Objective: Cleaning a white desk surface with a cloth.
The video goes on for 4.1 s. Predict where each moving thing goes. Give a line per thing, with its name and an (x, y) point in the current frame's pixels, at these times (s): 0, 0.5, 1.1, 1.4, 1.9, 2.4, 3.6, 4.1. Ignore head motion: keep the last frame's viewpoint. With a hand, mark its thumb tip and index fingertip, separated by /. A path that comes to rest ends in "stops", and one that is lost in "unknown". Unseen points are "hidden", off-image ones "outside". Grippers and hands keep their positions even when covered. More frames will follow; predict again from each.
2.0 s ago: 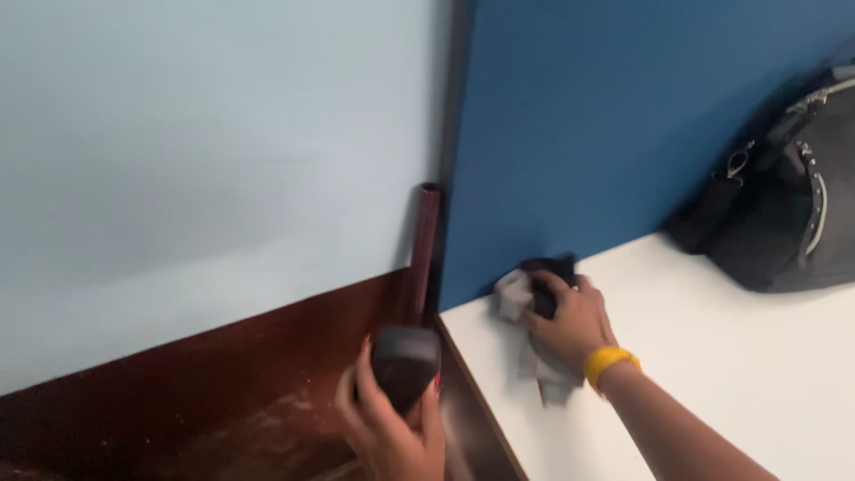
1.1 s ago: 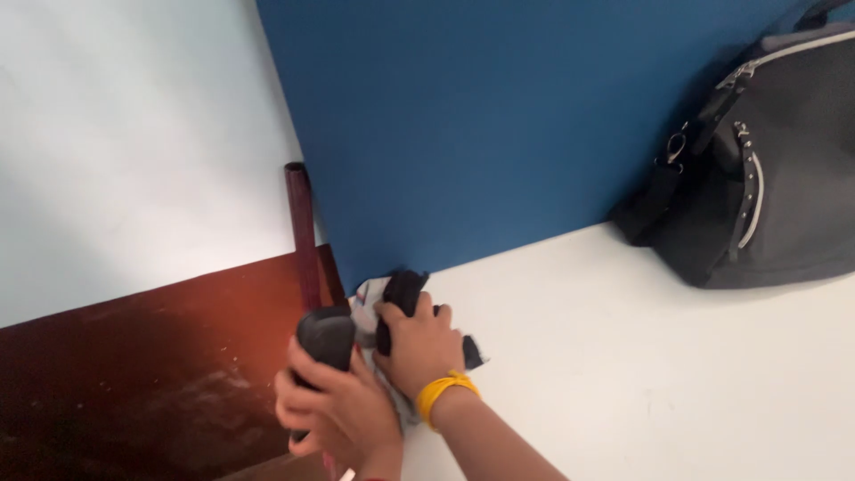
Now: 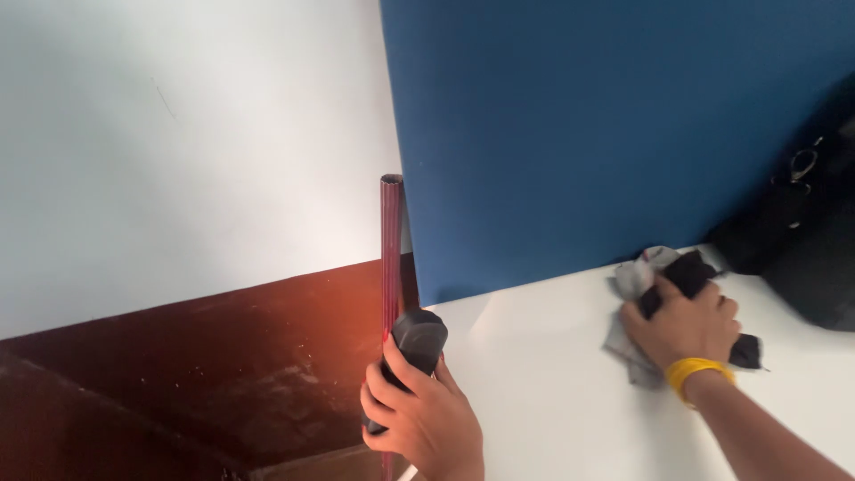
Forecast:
grey and black cloth: (665, 305) (468, 332) (473, 340) (488, 328) (552, 346) (561, 377) (627, 410) outside
black glasses case: (406, 361) (373, 367) (364, 377) (373, 365) (404, 360) (490, 293) stops
left hand: (436, 360)/(382, 342) (430, 361)/(374, 340) (422, 369)/(361, 359) (428, 356)/(376, 347) (451, 365)/(411, 334) (534, 322)/(532, 257) outside outside
right hand: (626, 310)/(656, 286) (456, 355)/(443, 319) (469, 341)/(468, 303) (493, 327)/(498, 285) (548, 354)/(546, 313) (552, 430)/(552, 385) (619, 432)/(594, 386) outside

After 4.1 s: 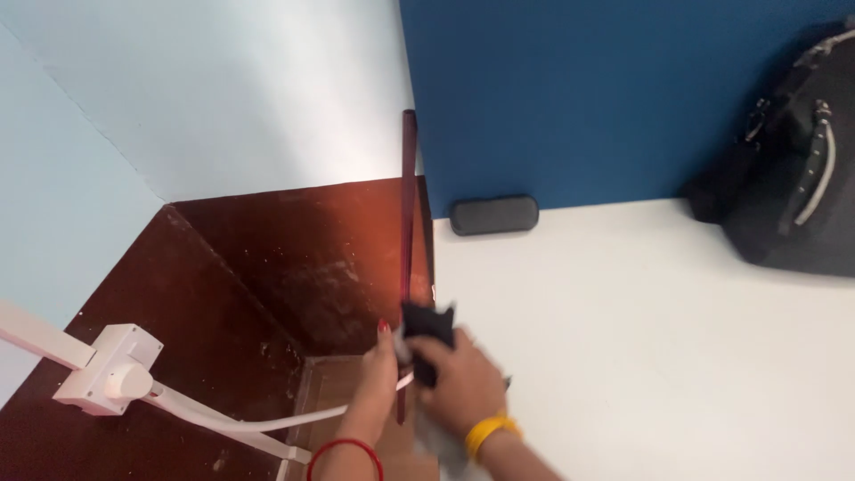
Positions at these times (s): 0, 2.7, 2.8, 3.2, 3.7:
grey and black cloth: (427, 361) hidden (742, 299) (801, 332) outside
black backpack: (795, 167) outside outside (788, 130) (597, 133)
left hand: (383, 328)/(405, 349) (776, 142)/(754, 152) (783, 139)/(760, 150) (677, 154)/(662, 149) (499, 183)/(482, 178)

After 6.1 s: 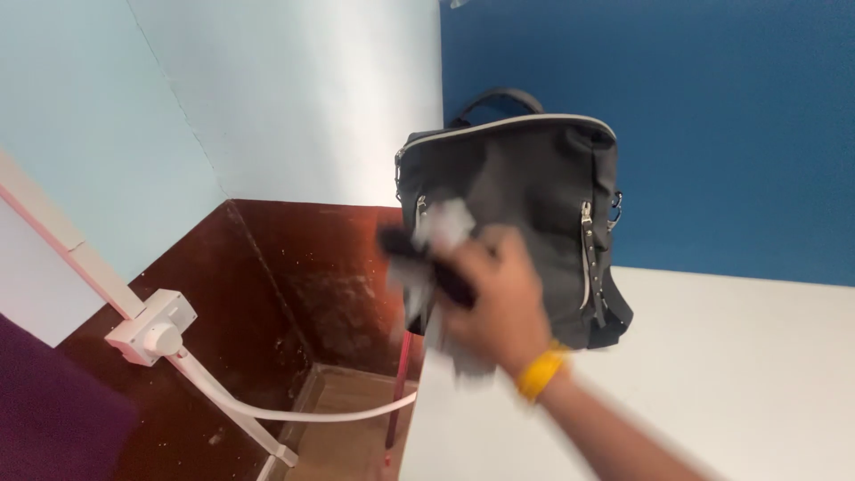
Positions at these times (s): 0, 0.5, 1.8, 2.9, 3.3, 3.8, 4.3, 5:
grey and black cloth: (436, 274) (505, 353) (523, 266) outside outside outside outside outside
black backpack: (508, 230) (508, 230) (535, 207) outside outside outside outside outside
right hand: (438, 308)/(440, 250) (547, 374)/(502, 336) (553, 273)/(526, 276) outside outside outside outside outside

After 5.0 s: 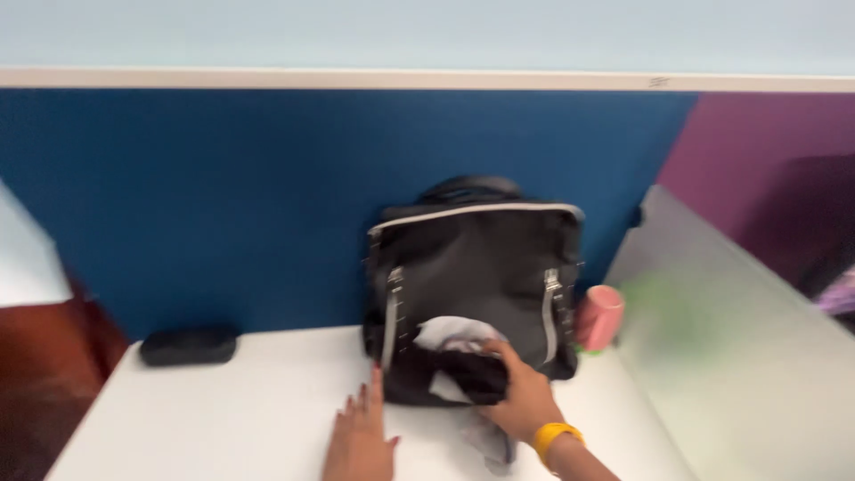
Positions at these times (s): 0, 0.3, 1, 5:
grey and black cloth: (462, 367) (458, 430) (317, 371) outside
left hand: (400, 440)/(373, 369) outside/(261, 460) outside unknown
right hand: (483, 412)/(481, 351) (457, 465)/(471, 406) (284, 400)/(308, 365) outside

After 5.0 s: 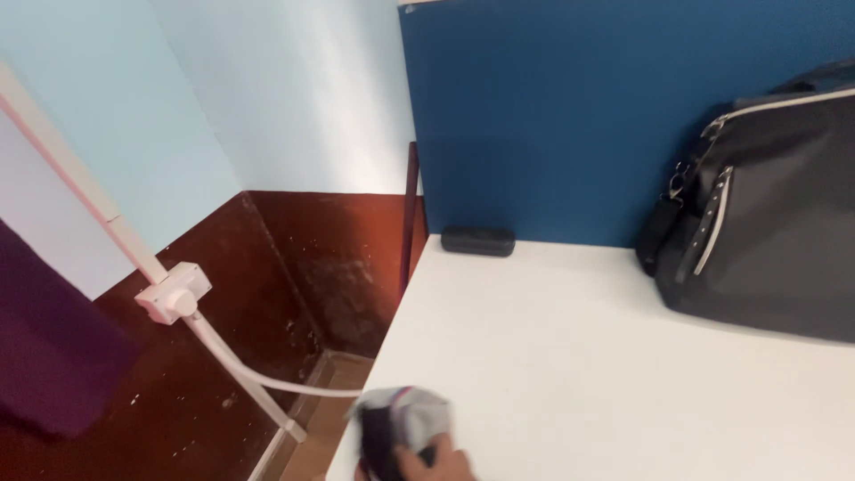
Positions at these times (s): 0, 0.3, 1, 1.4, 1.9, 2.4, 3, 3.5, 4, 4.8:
grey and black cloth: (398, 428) (441, 417) (606, 397) (576, 422) (656, 434) (679, 447) (704, 459) (805, 463) (730, 458) (754, 479)
right hand: (402, 456)/(433, 442) (455, 451)/(452, 383) (583, 419)/(594, 387) (576, 440)/(574, 410) outside/(648, 428) (676, 458)/(683, 424) outside/(664, 442) outside (695, 455)/(703, 393) (724, 479)/(728, 424)

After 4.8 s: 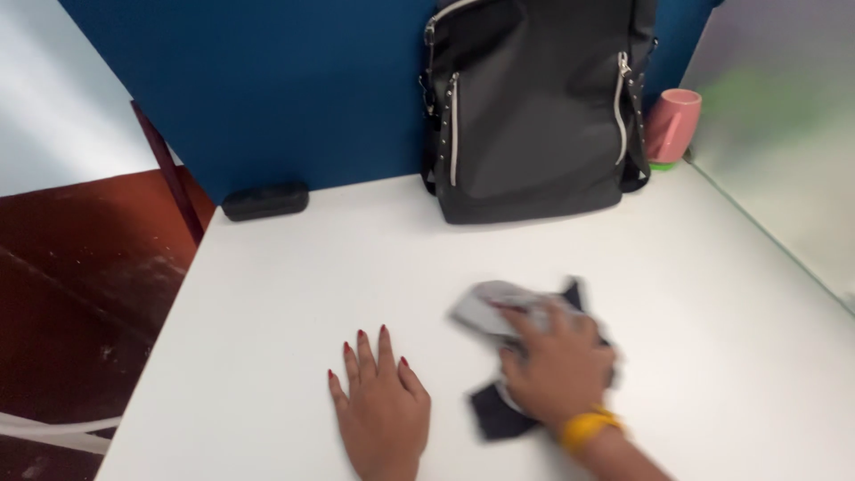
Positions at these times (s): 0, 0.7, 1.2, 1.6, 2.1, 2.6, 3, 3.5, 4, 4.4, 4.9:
grey and black cloth: (528, 347) (468, 375) (713, 305) (449, 335) (542, 311) (456, 334) (471, 340) (473, 349) (501, 346) (546, 346) (499, 378)
left hand: (401, 363)/(379, 327) (398, 368)/(381, 330) (399, 360)/(376, 329) (394, 367)/(380, 327) (393, 365)/(376, 328) (398, 364)/(380, 329) (402, 371)/(385, 335) (403, 372)/(389, 338) (403, 363)/(384, 330) (413, 356)/(386, 330) (418, 358)/(388, 333)
right hand: (505, 357)/(507, 307) (452, 395)/(446, 343) (654, 302)/(705, 280) (462, 348)/(452, 319) (506, 332)/(524, 297) (433, 358)/(440, 331) (450, 357)/(456, 331) (455, 373)/(458, 344) (505, 340)/(514, 319) (553, 340)/(549, 329) (489, 385)/(499, 362)

